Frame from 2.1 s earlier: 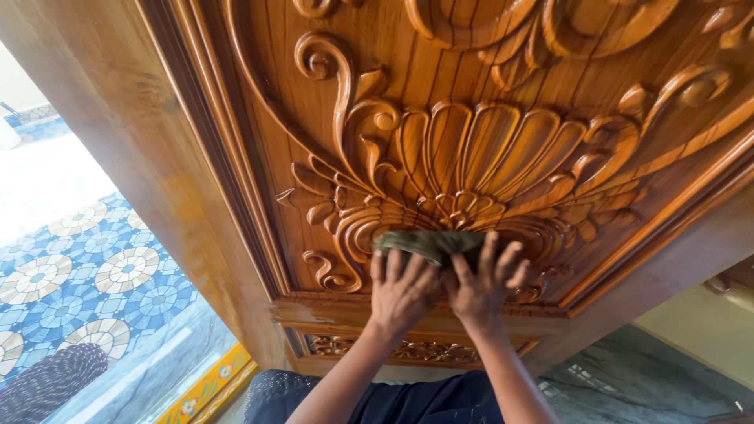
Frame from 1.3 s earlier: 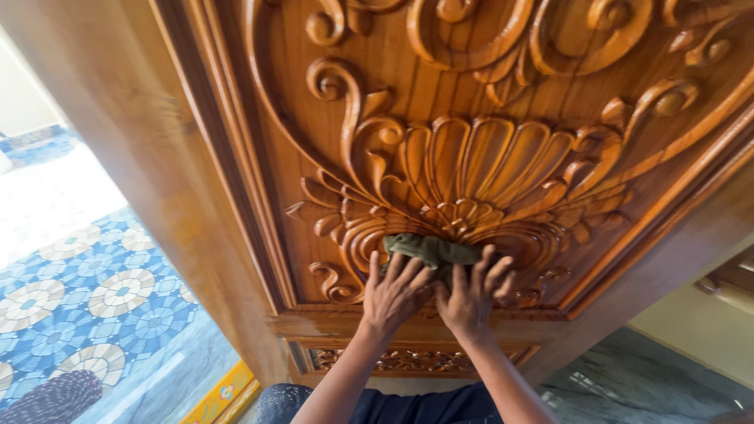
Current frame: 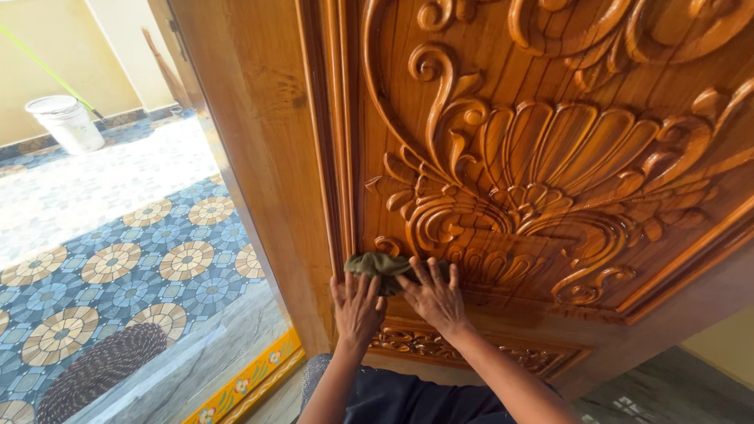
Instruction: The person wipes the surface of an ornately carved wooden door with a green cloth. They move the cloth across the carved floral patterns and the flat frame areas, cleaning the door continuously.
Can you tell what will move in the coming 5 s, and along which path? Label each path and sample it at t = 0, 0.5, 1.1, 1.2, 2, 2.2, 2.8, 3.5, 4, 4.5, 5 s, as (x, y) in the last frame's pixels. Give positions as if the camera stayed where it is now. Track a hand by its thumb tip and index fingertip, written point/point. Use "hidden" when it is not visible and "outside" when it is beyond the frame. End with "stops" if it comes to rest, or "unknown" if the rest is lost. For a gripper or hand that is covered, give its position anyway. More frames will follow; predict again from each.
olive green cloth: (386, 270) (386, 248) (384, 287) (399, 293) (420, 269) (410, 268) (350, 200) outside (230, 29) (286, 247) (339, 283)
left hand: (383, 298)/(374, 274) (391, 276)/(372, 243) (399, 317)/(381, 289) (414, 321)/(392, 291) (416, 294)/(412, 269) (406, 295)/(396, 268) (361, 225)/(349, 196) (321, 10)/outside (245, 69)/(211, 10) (294, 266)/(273, 249) (356, 302)/(333, 279)
right hand: (404, 294)/(396, 273) (392, 276)/(392, 247) (407, 305)/(395, 290) (427, 310)/(415, 294) (441, 286)/(447, 280) (432, 289)/(437, 278) (369, 213)/(365, 193) outside (258, 101)/(252, 18) (303, 273)/(291, 242) (370, 297)/(355, 280)

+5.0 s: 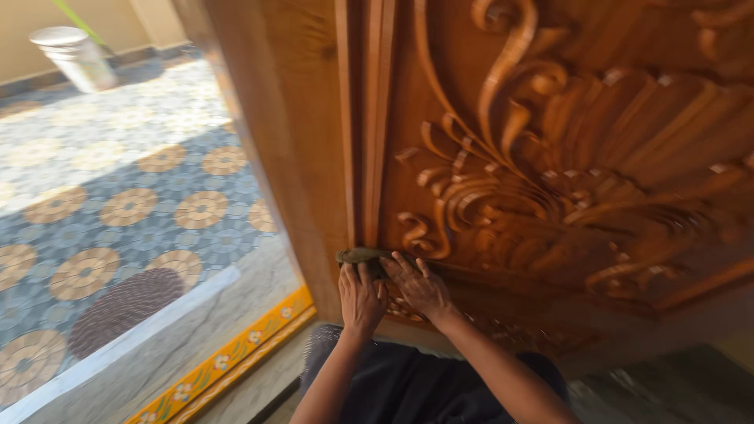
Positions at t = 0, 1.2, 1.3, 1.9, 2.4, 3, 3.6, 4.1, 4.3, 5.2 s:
olive green cloth: (368, 260) (672, 313) (691, 305) outside (735, 319) (554, 303) (622, 300) (655, 298) (648, 298) (620, 306)
left hand: (384, 282)/(362, 256) (611, 321)/(625, 286) (584, 292)/(599, 261) (551, 266)/(550, 235) (551, 267)/(548, 239) (548, 268)/(542, 239) (548, 270)/(544, 242) (548, 272)/(545, 245) (549, 271)/(545, 244) (558, 269)/(556, 243)
right hand: (398, 277)/(384, 259) (650, 307)/(702, 307) (672, 299)/(727, 297) outside (711, 310)/(726, 307) (543, 301)/(551, 300) (601, 294)/(586, 291) (620, 294)/(652, 292) (607, 291)/(640, 292) (629, 301)/(648, 289)

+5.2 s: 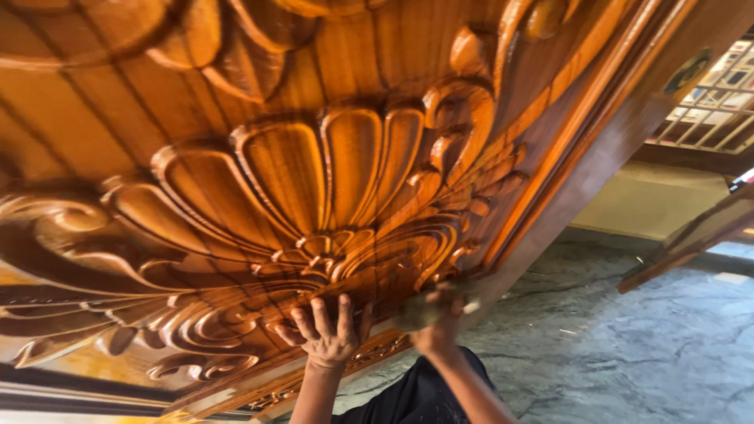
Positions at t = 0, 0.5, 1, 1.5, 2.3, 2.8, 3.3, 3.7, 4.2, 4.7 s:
olive green cloth: (434, 306) (434, 295) (418, 288) (369, 291) (385, 289) (400, 325) (393, 320) (499, 294) (416, 330) (446, 306)
left hand: (369, 304)/(342, 293) (368, 306)/(343, 294) (369, 311)/(344, 296) (358, 319)/(343, 302) (368, 323)/(349, 319) (371, 311)/(349, 298) (380, 332)/(348, 298) (376, 318)/(351, 296) (376, 316)/(352, 297) (372, 333)/(360, 308)
right hand: (438, 298)/(448, 274) (399, 308)/(432, 284) (383, 310)/(411, 284) (339, 316)/(364, 273) (361, 311)/(383, 282) (387, 340)/(389, 319) (370, 336)/(372, 322) (469, 293)/(477, 293) (399, 344)/(399, 327) (425, 323)/(439, 298)

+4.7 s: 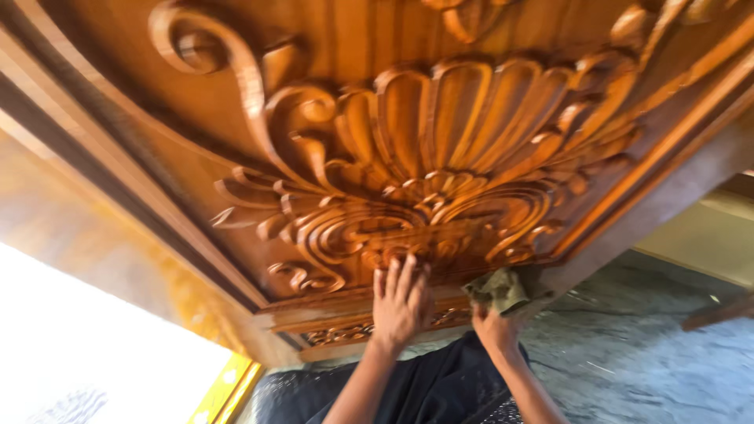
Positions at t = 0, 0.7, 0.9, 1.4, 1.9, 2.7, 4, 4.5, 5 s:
olive green cloth: (500, 290) (320, 310) (375, 294) (358, 315) (252, 333) (262, 336) hidden (158, 313) (234, 329)
left hand: (429, 293)/(425, 266) (308, 329)/(314, 319) (363, 304)/(364, 299) (365, 303)/(354, 299) (276, 326)/(260, 322) (312, 327)/(292, 320) unknown
right hand: (474, 301)/(495, 281) (338, 326)/(332, 315) (410, 300)/(413, 309) (481, 282)/(495, 264) (377, 242)/(399, 207) (380, 251)/(401, 213) (381, 255)/(399, 221) stops

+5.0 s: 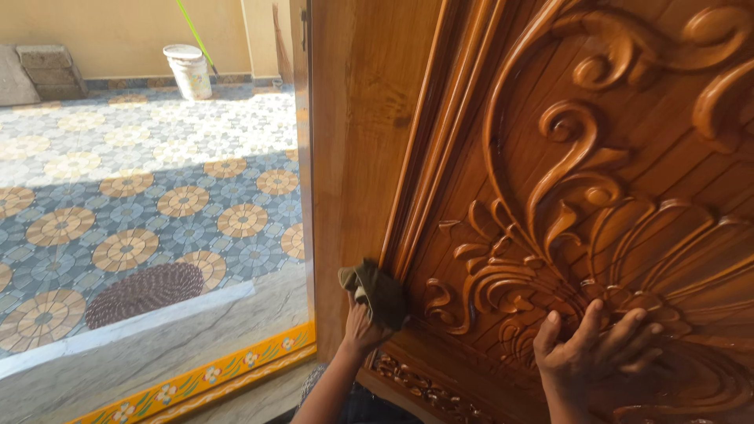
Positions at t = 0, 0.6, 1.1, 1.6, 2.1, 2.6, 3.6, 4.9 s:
olive green cloth: (376, 292) (415, 2) outside (330, 231) (400, 334) (403, 301) (503, 81) outside
left hand: (406, 318)/(390, 281) (487, 73)/(456, 53) (447, 1)/(413, 4) (370, 247)/(371, 233) (429, 332)/(435, 335) (462, 326)/(445, 319) (499, 194)/(480, 129) (459, 192)/(438, 151)
right hand: (556, 316)/(604, 301) (553, 319)/(603, 304) (556, 319)/(605, 305) (551, 319)/(597, 301) (561, 317)/(607, 302) (554, 320)/(602, 305) (428, 156)/(458, 100) outside

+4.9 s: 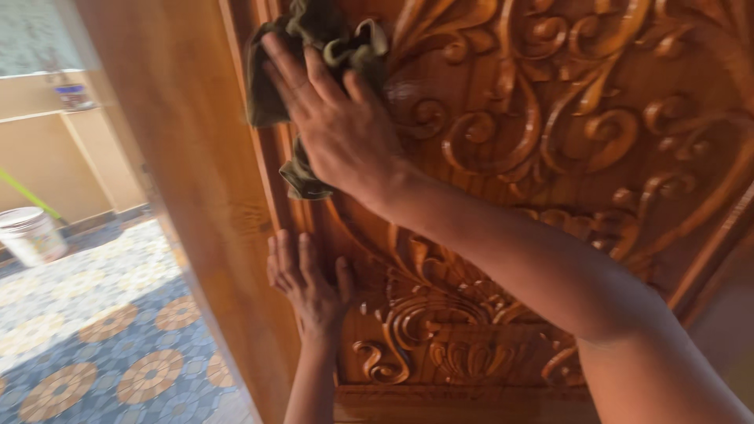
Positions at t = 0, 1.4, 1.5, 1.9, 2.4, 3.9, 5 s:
olive green cloth: (312, 77) (735, 242) (700, 239) (450, 215) (345, 260) (417, 383) (312, 102)
left hand: (337, 257)/(302, 234) (343, 271)/(308, 245) (345, 271)/(310, 246) (346, 273)/(313, 249) (309, 308)/(298, 290) (403, 339)/(401, 330) (233, 85)/(223, 65)
right hand: (317, 108)/(279, 59) (692, 232)/(702, 223) (628, 219)/(641, 197) (385, 233)/(385, 199) (302, 305)/(281, 273) (488, 368)/(469, 350) (380, 99)/(400, 76)

